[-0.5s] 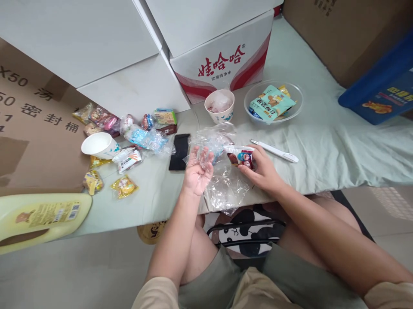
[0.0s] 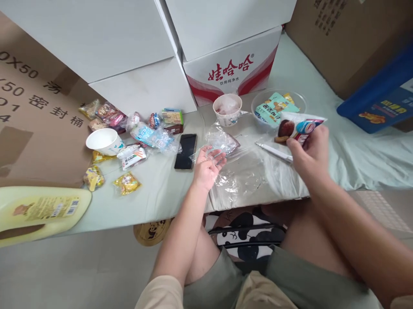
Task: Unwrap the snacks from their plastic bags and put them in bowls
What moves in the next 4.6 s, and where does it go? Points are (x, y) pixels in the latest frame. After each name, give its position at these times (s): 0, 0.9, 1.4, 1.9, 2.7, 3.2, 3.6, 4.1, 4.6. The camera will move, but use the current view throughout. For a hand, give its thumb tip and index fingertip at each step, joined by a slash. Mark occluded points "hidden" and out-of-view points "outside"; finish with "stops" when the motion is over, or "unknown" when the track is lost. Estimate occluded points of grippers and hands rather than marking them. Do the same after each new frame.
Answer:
clear plastic wrap with blue snack: (227, 159) (220, 150) (221, 164) (222, 166) (227, 156) (228, 160) (223, 158) (221, 153) (217, 154)
purple and white snack packet: (299, 129) (261, 111) stops
left hand: (216, 166)/(210, 148) (213, 168)/(211, 152) (225, 185)/(218, 180) (197, 159)/(194, 169) (201, 160)/(194, 149) (201, 160)/(192, 149) (202, 163)/(207, 159) (217, 180)/(220, 179) (196, 164)/(196, 165)
right hand: (290, 136)/(296, 127) (259, 93)/(262, 99) (251, 156)/(252, 136) (247, 164)/(246, 169) (255, 153)/(253, 152) (273, 146)/(271, 143) (235, 181)/(226, 173) (238, 175)/(228, 168) (244, 171)/(236, 157)

